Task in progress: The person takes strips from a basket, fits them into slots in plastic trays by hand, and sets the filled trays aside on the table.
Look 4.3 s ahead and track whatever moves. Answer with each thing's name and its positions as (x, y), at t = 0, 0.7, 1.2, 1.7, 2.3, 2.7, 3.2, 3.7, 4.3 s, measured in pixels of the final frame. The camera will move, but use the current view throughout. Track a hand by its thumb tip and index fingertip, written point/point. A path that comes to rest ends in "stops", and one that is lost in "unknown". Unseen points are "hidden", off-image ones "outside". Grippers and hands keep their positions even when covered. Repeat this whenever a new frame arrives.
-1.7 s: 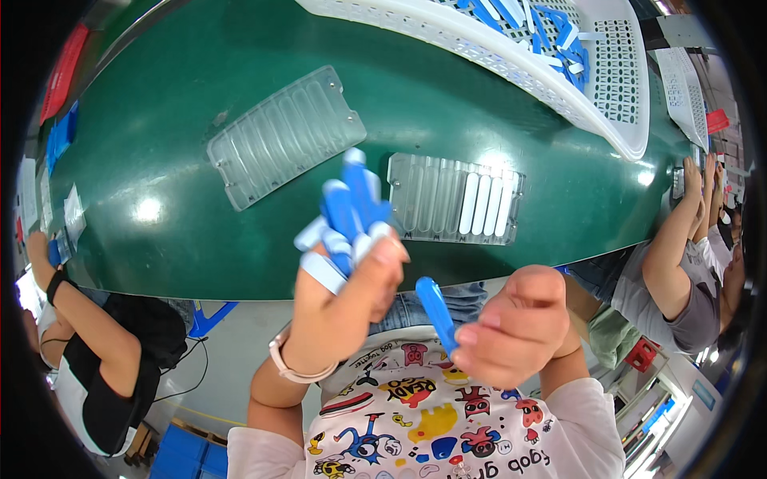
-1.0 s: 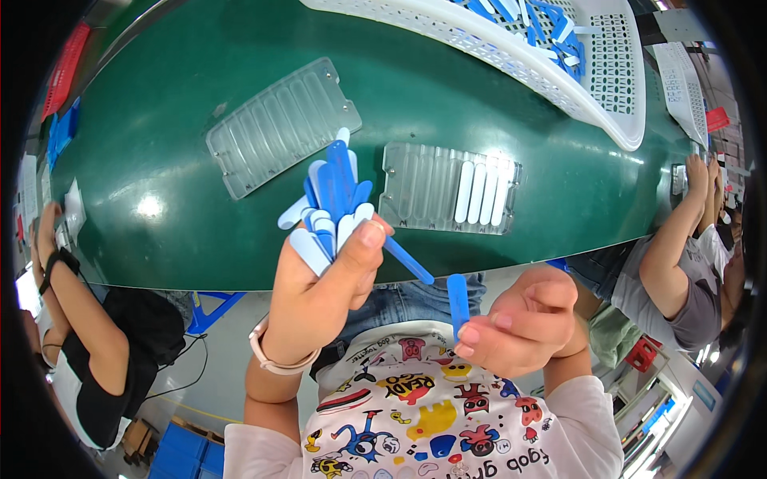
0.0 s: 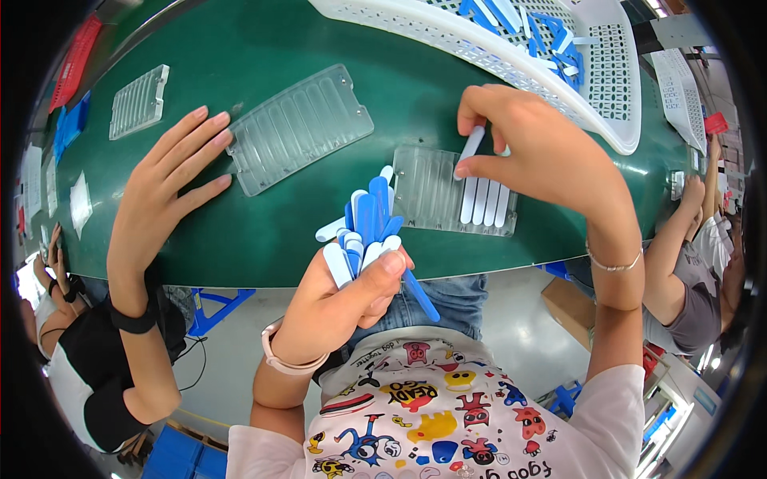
bunch of blue and white strips: (363, 230) (388, 231) (378, 233) (389, 243) (367, 232) (379, 241) (343, 229) (333, 216) (388, 214)
blue and white strip: (470, 151) (459, 179) (459, 179) (459, 179) (459, 179) (459, 179) (459, 179) hidden hidden
left hand: (394, 253)/(401, 267) (411, 251)/(414, 267) (401, 256)/(408, 267) (410, 258)/(410, 256) (390, 247)/(392, 243) (403, 257)/(407, 252) (375, 243)/(381, 252) (363, 226)/(376, 244) (345, 234)/(357, 185)
right hand: (475, 168)/(482, 129) (459, 182)/(453, 138) (474, 184)/(474, 181) (444, 210)/(447, 209) (445, 247)/(455, 228) (458, 232)/(452, 200) (448, 168)/(450, 144) (419, 269)/(399, 257) (440, 184)/(440, 132)

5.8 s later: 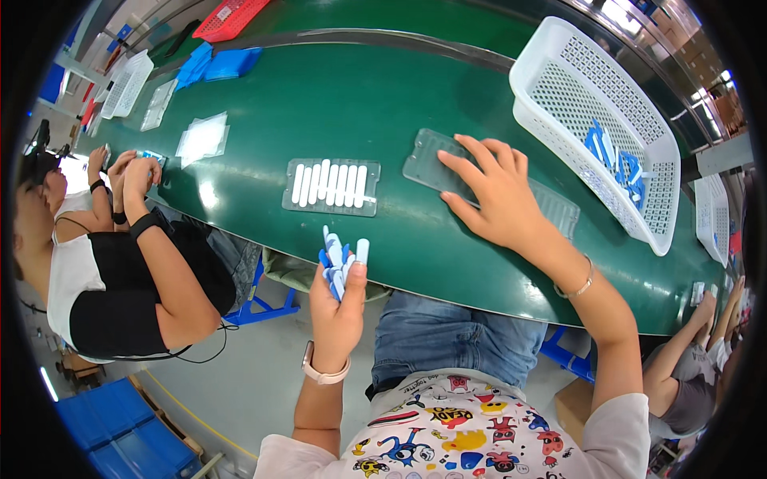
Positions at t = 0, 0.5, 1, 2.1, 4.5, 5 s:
bunch of blue and white strips: (339, 260) (491, 282) (498, 267) (517, 291) (497, 272) (491, 273)
clear slotted plastic tray: (446, 165) (525, 258) stops
blue and white strip: hidden hidden (542, 285) (551, 268) stops
left hand: (357, 263)/(357, 258) (500, 287)/(495, 287) (516, 282)/(515, 290) (530, 304)/(525, 316) (517, 277)/(515, 281) (507, 270)/(502, 269)
right hand: (454, 196)/(448, 158) (527, 304)/(530, 260) (562, 274)/(557, 275) (543, 307)/(554, 288) (560, 264)/(550, 266) (544, 256)/(541, 237)

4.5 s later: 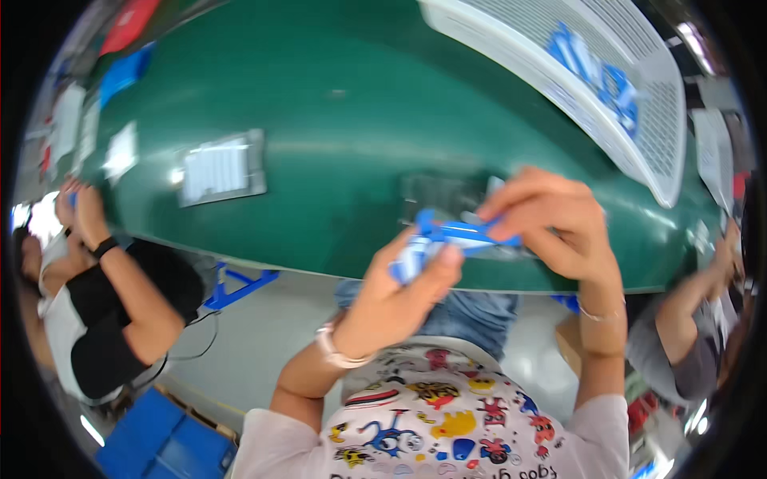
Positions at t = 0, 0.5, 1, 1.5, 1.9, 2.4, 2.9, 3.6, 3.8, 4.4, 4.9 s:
bunch of blue and white strips: (429, 242) (423, 243) (370, 232) (332, 231) (335, 237) (323, 243) (330, 243) (338, 238) (339, 236) (340, 232) (347, 233)
blue and white strip: hidden (475, 202) (482, 219) (458, 203) (446, 188) (431, 209) stops
left hand: (457, 249)/(459, 251) (442, 239)/(441, 235) (391, 229)/(399, 225) (351, 225)/(362, 226) (350, 230)/(365, 229) (344, 233)/(355, 233) (348, 236)/(358, 227) (359, 232)/(370, 220) unknown
right hand: (521, 226)/(503, 235) (493, 218)/(488, 191) (506, 227)/(489, 199) (477, 213)/(455, 181) (445, 232)/(440, 210) (477, 250)/(476, 215) (517, 231)/(521, 218) (520, 238)/(519, 226) (508, 216)/(509, 198) (518, 299)/(522, 298) (537, 246)/(525, 219)

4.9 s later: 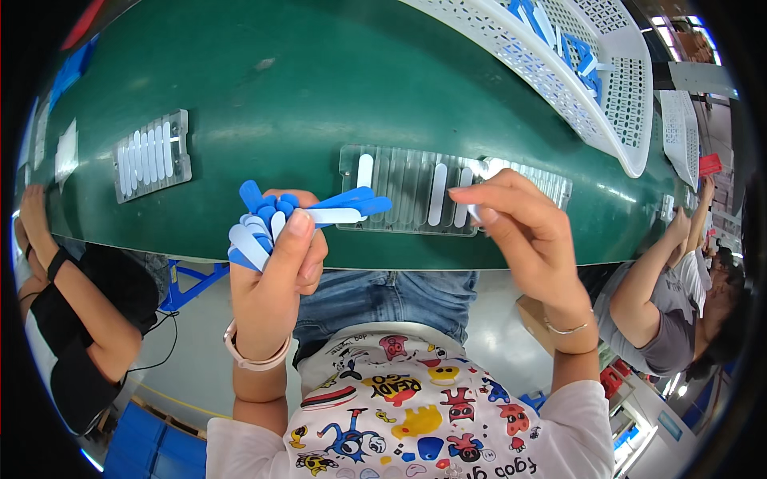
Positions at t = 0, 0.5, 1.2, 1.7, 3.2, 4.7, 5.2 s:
bunch of blue and white strips: (271, 222) (280, 230) (310, 229) (296, 225) (278, 174) (290, 231) (305, 240)
blue and white strip: hidden hidden hidden hidden hidden (364, 220) (422, 256)
left hand: (299, 211)/(312, 205) (301, 221)/(314, 215) (343, 223)/(352, 211) (320, 216)/(330, 204) (306, 176)/(332, 149) (325, 216)/(330, 199) (340, 234)/(357, 227)
right hand: (490, 221)/(474, 191) (469, 206)/(460, 191) (438, 233)/(444, 213) (431, 230)/(443, 222) (507, 225)/(509, 204) (380, 255)/(389, 222) (436, 270)/(444, 266)

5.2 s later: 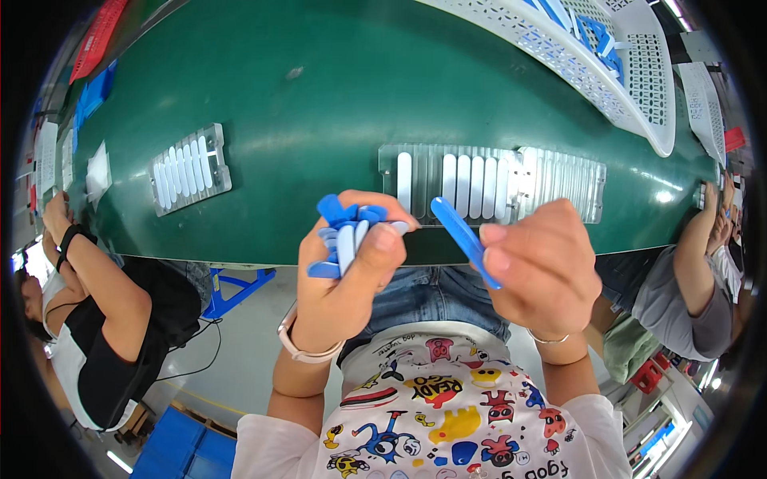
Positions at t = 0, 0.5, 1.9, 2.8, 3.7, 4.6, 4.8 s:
bunch of blue and white strips: (348, 232) (317, 219) (367, 260) (312, 244) (265, 265) (231, 307) (230, 303)
clear slotted plastic tray: (449, 184) (449, 184) (449, 184) (449, 184) (449, 183) (302, 106) (280, 124)
blue and white strip: (465, 242) (484, 243) hidden hidden hidden hidden hidden
blue and white strip: hidden hidden (414, 206) (432, 180) (417, 183) hidden hidden
left hand: (382, 224)/(399, 217) (342, 200)/(359, 199) (392, 261)/(410, 269) (328, 236)/(348, 237) (276, 255)/(296, 249) (238, 301)/(253, 290) (236, 297)/(249, 284)
right hand: (480, 256)/(487, 250) (478, 254)/(488, 246) (427, 175)/(410, 171) (447, 168)/(438, 166) (446, 202)/(453, 139) (223, 210)/(185, 167) (266, 189)/(221, 121)

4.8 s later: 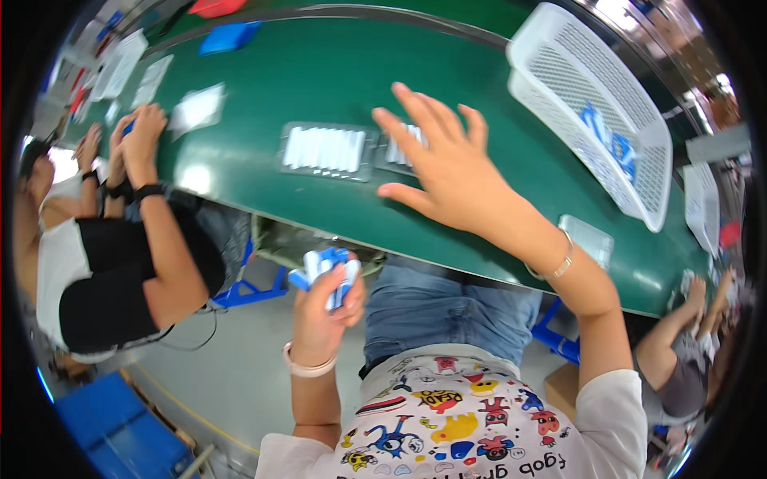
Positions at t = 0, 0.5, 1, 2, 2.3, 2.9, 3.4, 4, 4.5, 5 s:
bunch of blue and white strips: (326, 272) (386, 250) (431, 226) (466, 241) (489, 249) (508, 270) (528, 261) (516, 257) (522, 253) (513, 244)
clear slotted plastic tray: (586, 243) (573, 232) (534, 181) (534, 181) (531, 203) (537, 227) stops
blue and white strip: hidden hidden hidden hidden hidden (559, 274) (542, 290) (562, 235) stops
blue and white strip: hidden hidden hidden hidden hidden hidden hidden hidden (548, 249) (554, 231)
left hand: (338, 268)/(352, 261) (400, 245)/(411, 242) (446, 220)/(457, 223) (488, 245)/(488, 245) (507, 255)/(510, 254) (524, 271)/(525, 273) (545, 259)/(551, 272) (531, 259)/(531, 256) (543, 257)/(538, 260) (527, 241)/(522, 251)
right hand: (401, 193)/(395, 129) (565, 263)/(586, 217) (665, 258)/(681, 227) (597, 263)/(611, 237) (534, 236)/(532, 202) (561, 293)/(569, 279) (548, 308)/(556, 295) (564, 228)/(573, 209) (559, 253)/(559, 249) (561, 256)/(568, 243)

